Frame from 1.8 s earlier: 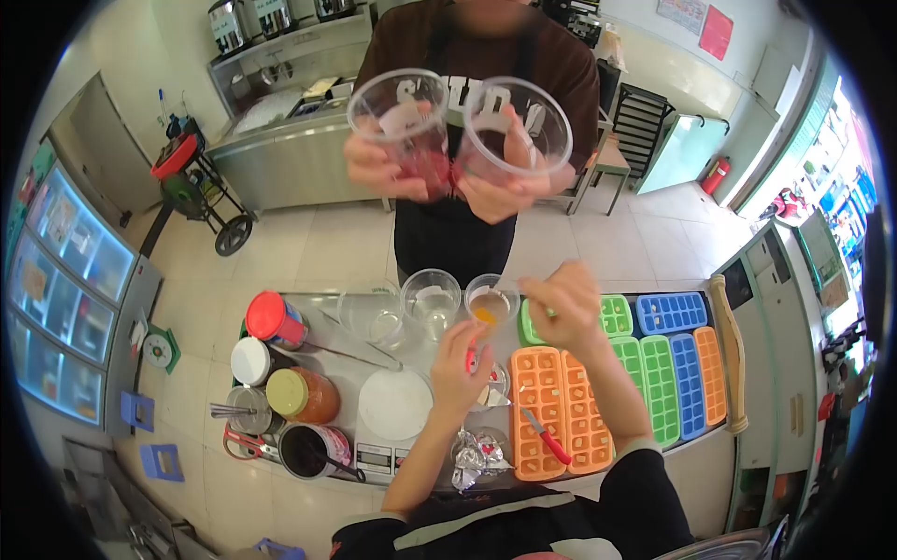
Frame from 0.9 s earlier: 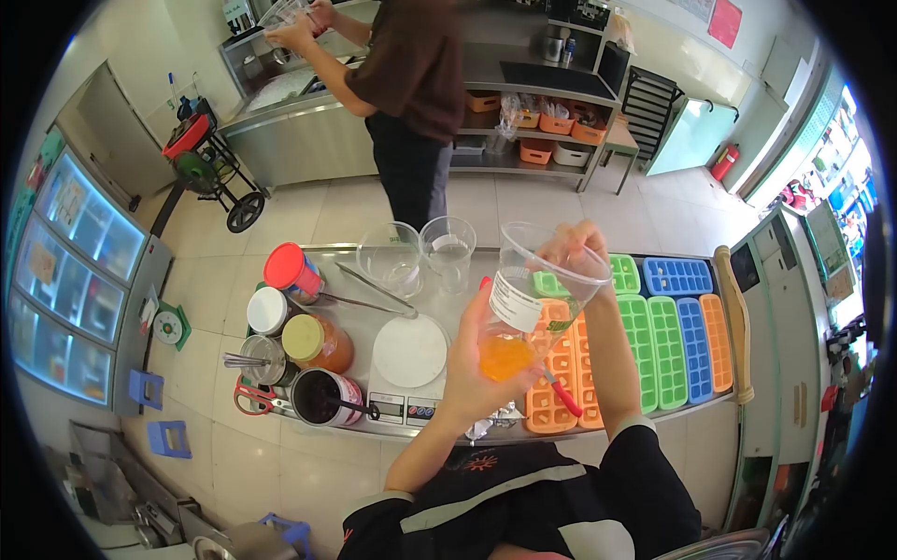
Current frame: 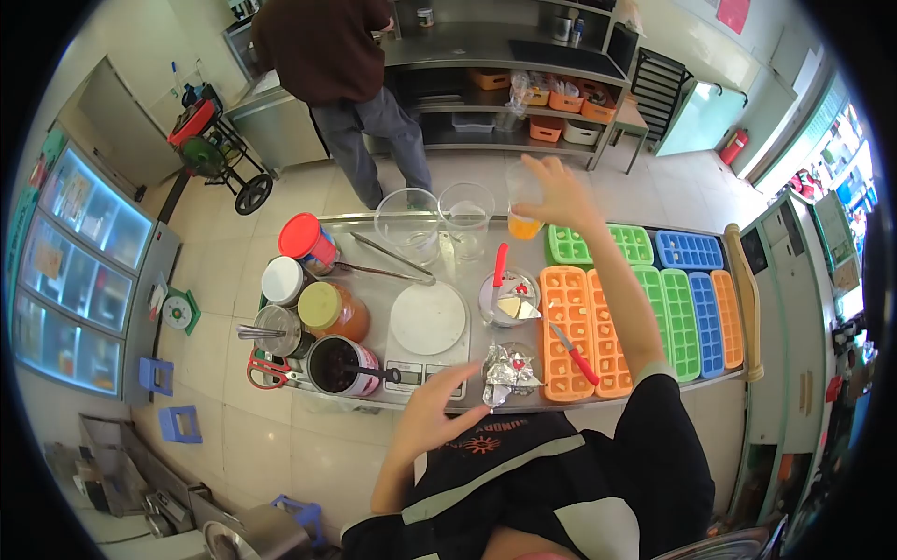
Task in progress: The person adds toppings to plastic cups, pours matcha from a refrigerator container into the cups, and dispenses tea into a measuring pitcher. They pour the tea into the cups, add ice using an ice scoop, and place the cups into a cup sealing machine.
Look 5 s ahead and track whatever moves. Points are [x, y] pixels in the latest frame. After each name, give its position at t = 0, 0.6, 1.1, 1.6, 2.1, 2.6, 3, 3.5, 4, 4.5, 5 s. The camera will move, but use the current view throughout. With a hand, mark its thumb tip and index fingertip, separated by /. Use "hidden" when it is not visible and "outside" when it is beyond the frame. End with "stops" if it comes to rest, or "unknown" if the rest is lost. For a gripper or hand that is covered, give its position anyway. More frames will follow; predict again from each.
clear plastic cup with orange topping: [527, 203] [526, 224] stops
clear plastic cup for red beans: [467, 218] [467, 218] [442, 272] [412, 301] [417, 296] stops
open can of red beans: [343, 367] [343, 367] [343, 367] [343, 367] [338, 364] [339, 370] [338, 376] [338, 371] [335, 358] [324, 344] [334, 329]
black long-handled spoon: [370, 371] [370, 371] [370, 371] [370, 371] [385, 373] [362, 377] [336, 394] [368, 384] [374, 370] [388, 351] [428, 305]
left hand: [482, 406]/[472, 361] [441, 424]/[430, 397] [417, 428]/[404, 407] [357, 406]/[310, 394] [366, 384]/[296, 369] [371, 392]/[303, 366] [371, 402]/[297, 373] [373, 397]/[303, 364] [369, 386]/[304, 348] [367, 379]/[297, 331] [382, 370]/[309, 308]
right hand: [520, 215]/[525, 160] [484, 203]/[486, 178] [426, 239]/[406, 238] [385, 276]/[371, 265] [449, 401]/[441, 391] [368, 394]/[363, 370] [378, 426]/[356, 410] [375, 390]/[368, 394] [404, 360]/[384, 371] [454, 340]/[433, 345] [527, 303]/[501, 303]

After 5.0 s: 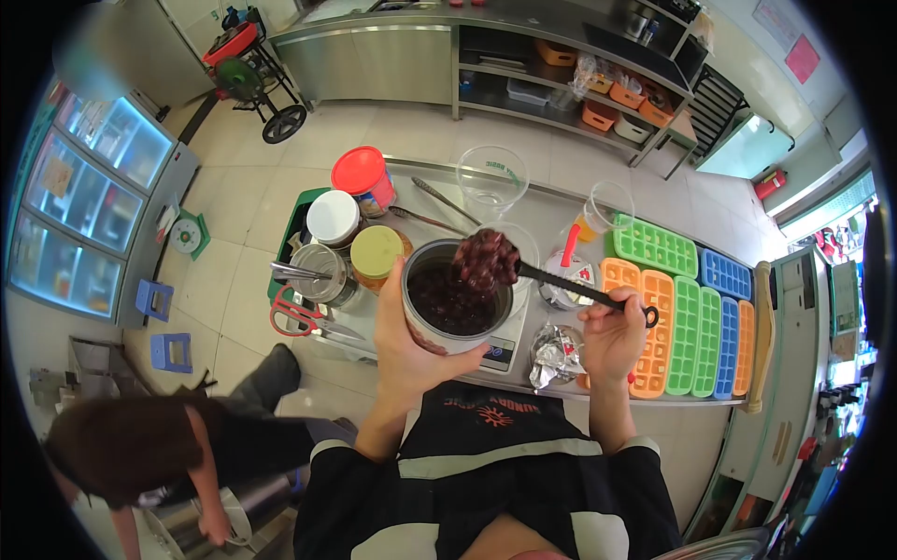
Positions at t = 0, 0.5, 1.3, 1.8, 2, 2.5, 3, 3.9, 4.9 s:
clear plastic cup with orange topping: [601, 213] [601, 213] [601, 213] [601, 213] [601, 213] [601, 213] [602, 211] [487, 414] [372, 501]
clear plastic cup for red beans: [510, 249] [510, 249] [510, 249] [510, 267] [544, 259] [570, 303] [427, 282] [398, 356] [294, 462]
clear plastic cup with green lettering: [491, 183] [491, 183] [491, 183] [491, 183] [491, 183] [491, 183] [491, 183] [491, 183] [436, 329]
open can of red beans: [455, 295] [413, 298] [422, 304] [391, 321] [392, 320] [386, 324] stops
black long-handled spoon: [556, 283] [551, 305] [564, 286] [431, 278] stops
left hand: [481, 344]/[404, 260] [447, 339]/[364, 271] [455, 345]/[370, 282] [430, 343]/[351, 311] [425, 339]/[348, 318] [460, 372]/[428, 310] [449, 370]/[441, 309] [417, 404]/[429, 357] [294, 502]/[309, 478]
right hand: [637, 299]/[614, 294] [567, 348]/[564, 341] [632, 306]/[608, 299] [533, 302]/[536, 275] [579, 269]/[581, 265] [657, 268]/[636, 262] [632, 230]/[630, 217] [574, 411]/[572, 423] [501, 305]/[495, 269]

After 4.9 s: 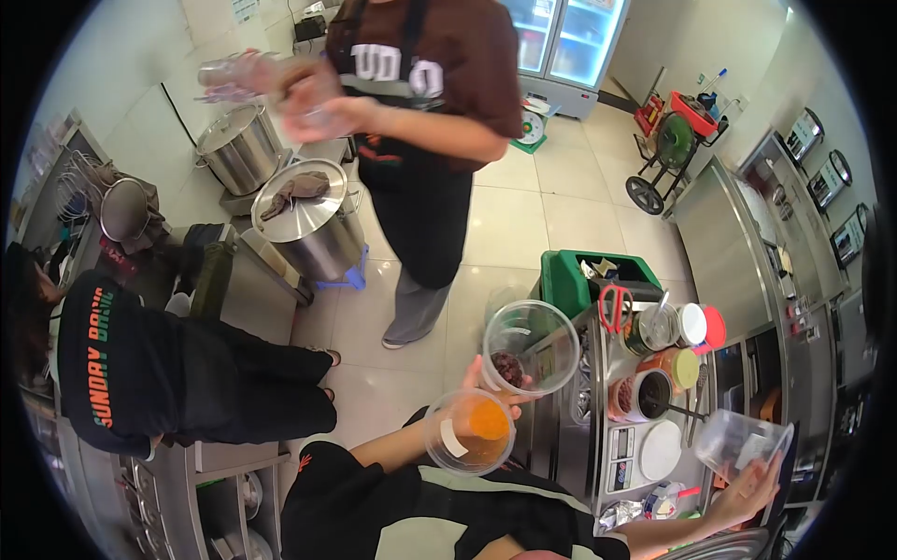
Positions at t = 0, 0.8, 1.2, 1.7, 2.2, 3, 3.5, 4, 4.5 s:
clear plastic cup with orange topping: [474, 428] [355, 192] [360, 130] [407, 44] [421, 32] [420, 13] [420, 13] [443, 8] [474, 9]
clear plastic cup for red beans: [527, 351] [353, 133] [355, 90] [410, 19] [419, 13] outside outside outside outside
clear plastic cup with green lettering: [740, 444] [506, 178] [500, 82] [508, 53] [516, 37] [496, 19] [495, 14] [504, 16] [508, 3]
glass fridge door with bubble tea poster: [533, 31] [533, 31] [533, 31] [533, 31] [533, 31] [539, 0] [542, 2] [578, 18] [582, 25]
left hand: [476, 355]/[530, 375] [348, 168]/[384, 158] [352, 118]/[376, 108] [404, 32]/[422, 33] [417, 25]/[430, 26] [415, 9]/[427, 7] [414, 8]/[425, 7] [441, 1]/[452, 2] [475, 2]/[486, 3]
right hand: [754, 464]/[777, 452] [516, 183]/[513, 173] [496, 78]/[498, 70] [511, 49]/[514, 42] [521, 26]/[522, 23] [495, 6]/[496, 4] [495, 4]/[495, 3] [518, 12]/[520, 10] [514, 4]/[515, 1]

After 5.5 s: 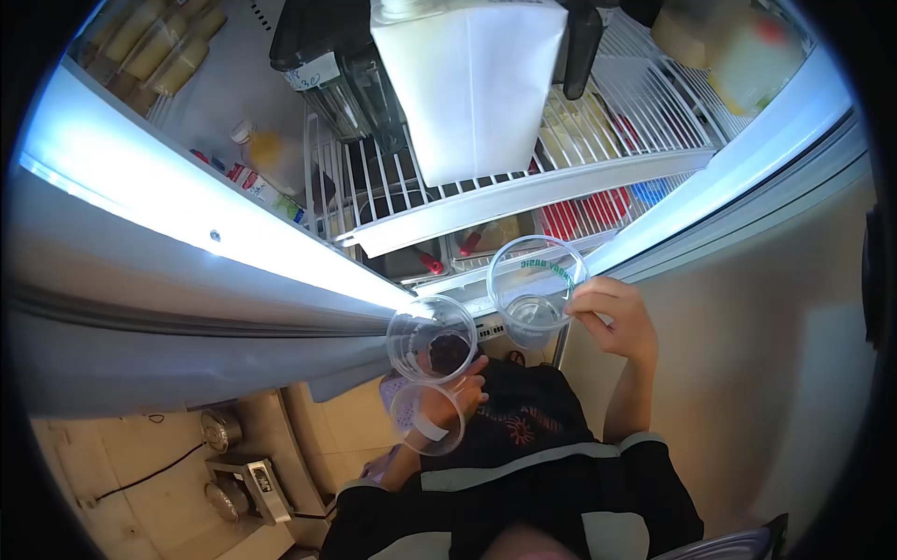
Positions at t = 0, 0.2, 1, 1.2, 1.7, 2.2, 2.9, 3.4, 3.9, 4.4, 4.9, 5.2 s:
clear plastic cup with orange topping: [429, 414] [417, 411] [440, 408] [461, 380] [456, 405] [454, 416] [479, 397] [482, 390] [476, 388] [495, 377] [508, 376] [520, 383]
clear plastic cup for red beans: [436, 342] [437, 345] [434, 338] [455, 308] [427, 334] [413, 351] [416, 345] [426, 332] [418, 306] [432, 308] [467, 318] [488, 336]
clear plastic cup with green lettering: [535, 288] [516, 317] [506, 256] [509, 254] [473, 279] [470, 303] [463, 297] [500, 255] [491, 263] [486, 265] [477, 269] [479, 282]
left hand: [428, 352]/[469, 353] [451, 371]/[472, 372] [475, 360]/[484, 348] [471, 339]/[482, 325] [434, 345]/[444, 325] [447, 363]/[447, 344] [415, 360]/[447, 349] [402, 347]/[437, 324] [398, 342]/[439, 307] [429, 322]/[447, 301] [428, 332]/[450, 307] [436, 343]/[455, 317]
right hand: [582, 315]/[577, 311] [573, 330]/[566, 328] [516, 277]/[528, 274] [514, 268]/[528, 268] [506, 304]/[507, 294] [503, 324]/[503, 316] [501, 317]/[500, 306] [531, 278]/[537, 267] [528, 284]/[530, 275] [518, 286]/[518, 277] [524, 243]/[516, 235] [440, 255]/[438, 240]

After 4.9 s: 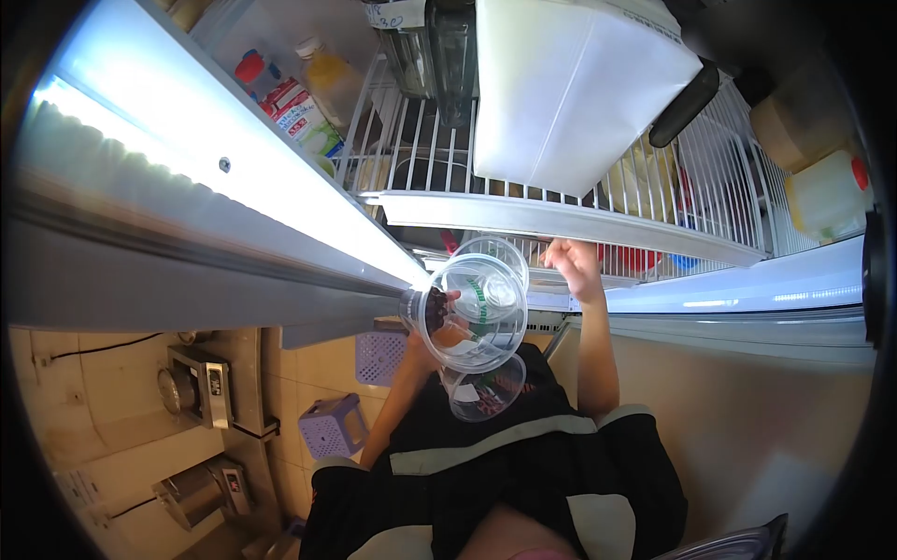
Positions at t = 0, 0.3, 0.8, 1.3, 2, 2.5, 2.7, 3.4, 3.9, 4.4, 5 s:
clear plastic cup with orange topping: [481, 384] [488, 393] [474, 395] [454, 388] [453, 382] [458, 377] [460, 374] [458, 362] [454, 360] [446, 375] [458, 423]
clear plastic cup for red beans: [464, 312] [477, 336] [447, 340] [406, 330] [404, 331] [414, 327] [419, 324] [429, 301] [426, 294] [395, 304] [418, 337]
clear plastic cup with green lettering: [492, 269] [490, 280] [464, 290] [466, 302] [459, 295] [459, 289] [458, 288] [462, 289] [466, 280] [570, 298] [771, 176]
red-handled topping scoop: [450, 242] [451, 242] [459, 233] [461, 232] [463, 230] [468, 230] [496, 236] [524, 259] [505, 249] [488, 236] [468, 220]
left hand: [420, 311]/[452, 295] [424, 322]/[452, 305] [401, 337]/[427, 316] [397, 341]/[420, 313] [395, 344]/[414, 311] [394, 344]/[411, 309] [395, 344]/[412, 308] [394, 338]/[405, 300] [389, 337]/[408, 296] [386, 364]/[402, 318] [400, 407]/[410, 355]
right hand: [548, 262]/[543, 251] [462, 240]/[465, 224] [458, 230]/[461, 219] [467, 201]/[472, 192] [446, 226]/[451, 229] [464, 228]/[463, 228] [494, 223]/[492, 226] [528, 269]/[519, 256] [493, 254]/[496, 233] [608, 338]/[615, 325] [811, 203]/[823, 201]

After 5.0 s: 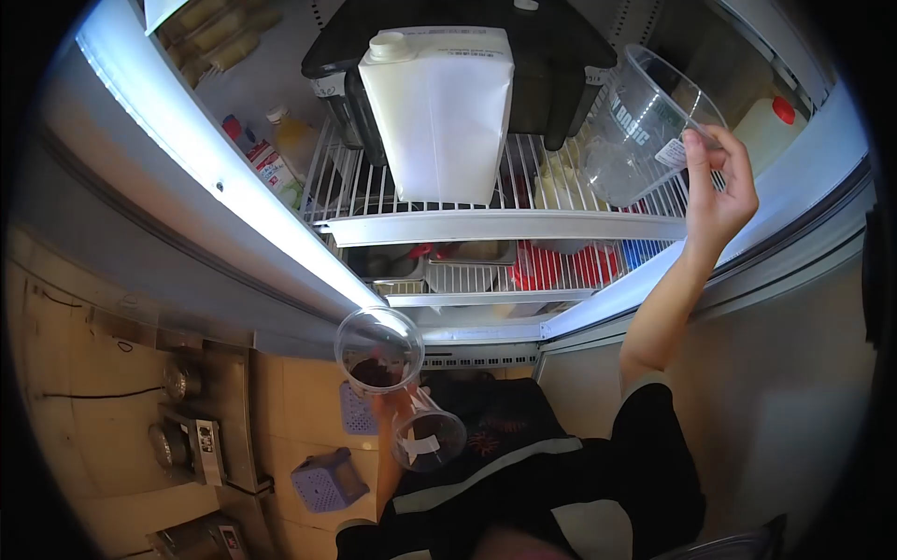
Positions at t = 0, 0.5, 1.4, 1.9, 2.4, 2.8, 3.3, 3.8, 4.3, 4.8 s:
clear plastic cup with orange topping: [425, 433] [381, 482] outside outside [265, 557] [265, 532] [267, 495] [277, 507] [280, 509] [273, 456]
clear plastic cup for red beans: [378, 354] [322, 415] [234, 526] outside [217, 538] [221, 500] [232, 441] [235, 468] [247, 449] [254, 395]
clear plastic cup with green lettering: [645, 130] [614, 146] [614, 146] hidden hidden hidden hidden hidden hidden hidden
glass fridge door with yellow note: hidden [134, 309] [176, 310] [121, 410] [58, 439] [82, 475] stops
left hand: [367, 419]/[373, 372] [332, 465]/[330, 420] outside/[238, 538] outside/[221, 558] outside/[206, 547] [239, 559]/[223, 534] [242, 469]/[257, 446] [248, 498]/[247, 474] [248, 495]/[244, 483] [243, 451]/[249, 439]
right hand: [689, 134]/[703, 128] [368, 359]/[360, 357] [313, 380]/[320, 370] [301, 536]/[302, 528] [271, 529]/[274, 511] [250, 474]/[239, 467] [248, 456]/[211, 420] [256, 465]/[228, 462] [208, 354]/[199, 347] [249, 265]/[250, 256]

